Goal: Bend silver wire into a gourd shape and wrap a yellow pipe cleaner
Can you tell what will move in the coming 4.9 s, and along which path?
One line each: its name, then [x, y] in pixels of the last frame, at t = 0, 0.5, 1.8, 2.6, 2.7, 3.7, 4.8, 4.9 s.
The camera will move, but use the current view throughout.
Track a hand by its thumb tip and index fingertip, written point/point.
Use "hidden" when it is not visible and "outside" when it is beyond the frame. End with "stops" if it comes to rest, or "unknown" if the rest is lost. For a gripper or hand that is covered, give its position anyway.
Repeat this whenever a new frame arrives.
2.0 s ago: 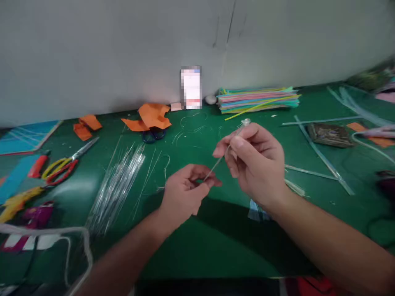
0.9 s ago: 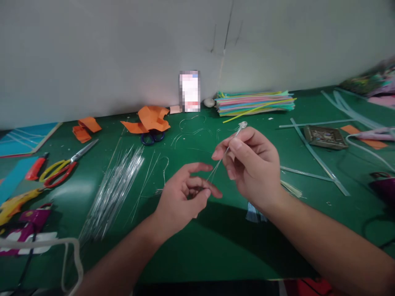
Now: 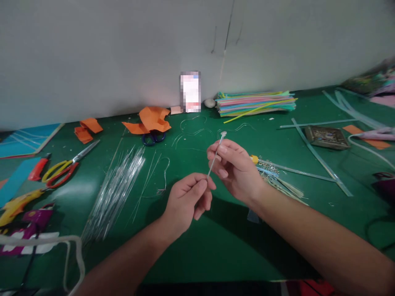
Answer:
left hand: [207, 177]/[212, 188] [209, 180]/[213, 191] [207, 180]/[211, 191] [207, 181]/[211, 192] [207, 181]/[211, 192] [209, 184]/[213, 195] [200, 179]/[207, 180] [202, 181]/[209, 183]
right hand: [216, 146]/[215, 151] [220, 143]/[218, 146] [217, 144]/[214, 136] [220, 143]/[217, 138] [224, 141]/[217, 135] [226, 138]/[221, 141] [222, 134]/[217, 141] [223, 136]/[219, 144]

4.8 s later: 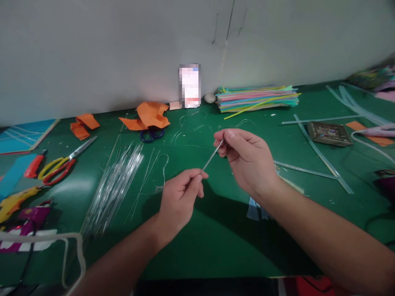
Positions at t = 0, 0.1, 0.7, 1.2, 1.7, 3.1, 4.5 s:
small bunch of thin silver wires: [203, 169] [205, 172] [201, 169] [199, 166] [203, 170] [206, 175] [179, 151]
left hand: [200, 176]/[207, 177] [202, 178]/[209, 180] [198, 176]/[206, 175] [195, 173]/[202, 171] [202, 175]/[209, 180] [205, 177]/[210, 189] [172, 158]/[176, 154]
right hand: [223, 130]/[218, 137] [224, 132]/[220, 140] [224, 133]/[223, 135] [223, 132]/[223, 137] [224, 134]/[228, 128] [225, 135]/[230, 140] [216, 138]/[216, 138]

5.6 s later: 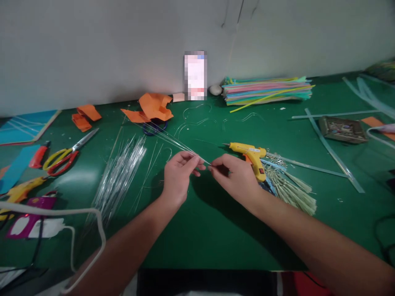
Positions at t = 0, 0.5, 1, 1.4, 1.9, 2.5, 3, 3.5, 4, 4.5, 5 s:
small bunch of thin silver wires: [178, 145] [179, 145] [179, 142] [176, 143] [174, 150] [178, 151] [180, 148] [178, 149] [177, 148] [177, 157] [178, 159]
left hand: [199, 157]/[196, 159] [201, 158]/[199, 159] [201, 158]/[199, 160] [199, 159]/[197, 161] [200, 159]/[193, 157] [203, 159]/[200, 159] [202, 162]/[200, 162] [204, 163]/[197, 161] [203, 161]/[197, 160] [205, 164]/[200, 167] [205, 163]/[203, 155]
right hand: [211, 168]/[210, 169] [210, 168]/[211, 172] [211, 166]/[210, 174] [210, 166]/[209, 174] [210, 172]/[205, 176] [212, 171]/[206, 172] [212, 170]/[207, 174] [211, 172]/[208, 168] [215, 170]/[210, 172] [212, 169]/[211, 174] [216, 169]/[214, 174]

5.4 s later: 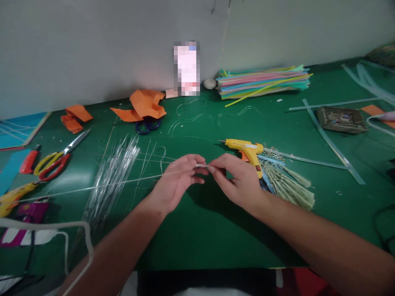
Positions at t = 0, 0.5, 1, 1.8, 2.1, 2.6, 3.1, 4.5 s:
small bunch of thin silver wires: [167, 173] [172, 166] [169, 166] [171, 148] [172, 151] [171, 153] [170, 154] [168, 148]
left hand: [198, 162]/[202, 162] [200, 171]/[203, 172] [192, 155]/[194, 161] [189, 159]/[185, 156] [183, 152]/[182, 157] [188, 158]/[188, 155] [194, 160]/[194, 159] [196, 161]/[198, 162]

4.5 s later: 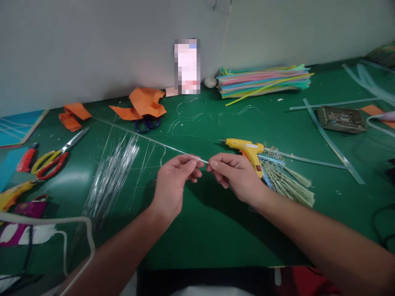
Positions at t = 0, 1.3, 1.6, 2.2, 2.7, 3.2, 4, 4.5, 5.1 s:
small bunch of thin silver wires: [169, 147] [173, 149] [174, 152] [163, 157] [167, 158] [171, 150] [170, 143] [169, 146] [177, 142]
left hand: [197, 160]/[198, 161] [182, 151]/[190, 151] [197, 157]/[199, 151] [193, 163]/[193, 163] [179, 153]/[192, 164] [193, 157]/[197, 157] [192, 152]/[197, 162] [186, 152]/[183, 155] [187, 154]/[185, 152]

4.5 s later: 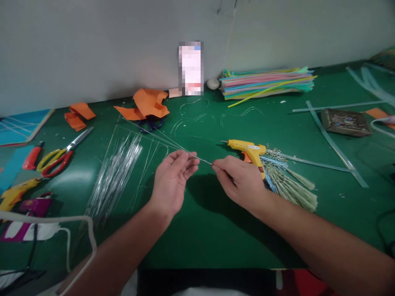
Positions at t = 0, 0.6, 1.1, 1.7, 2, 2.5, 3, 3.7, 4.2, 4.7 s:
small bunch of thin silver wires: [173, 146] [181, 143] [170, 156] [167, 152] [166, 151] [167, 148] [169, 152] [170, 157] [173, 147] [177, 142]
left hand: [189, 152]/[186, 155] [190, 155]/[188, 152] [185, 155]/[188, 156] [187, 152]/[188, 156] [181, 149]/[182, 152] [181, 148]/[184, 153] [201, 158]/[204, 162] [198, 157]/[204, 167] [195, 155]/[197, 158] [186, 148]/[197, 160]
right hand: [216, 168]/[211, 170] [214, 168]/[209, 172] [213, 163]/[212, 172] [212, 169]/[208, 167] [214, 167]/[211, 162] [215, 168]/[214, 173] [214, 171]/[208, 175] [212, 171]/[207, 172] [212, 168]/[206, 172] [204, 172]/[202, 181]

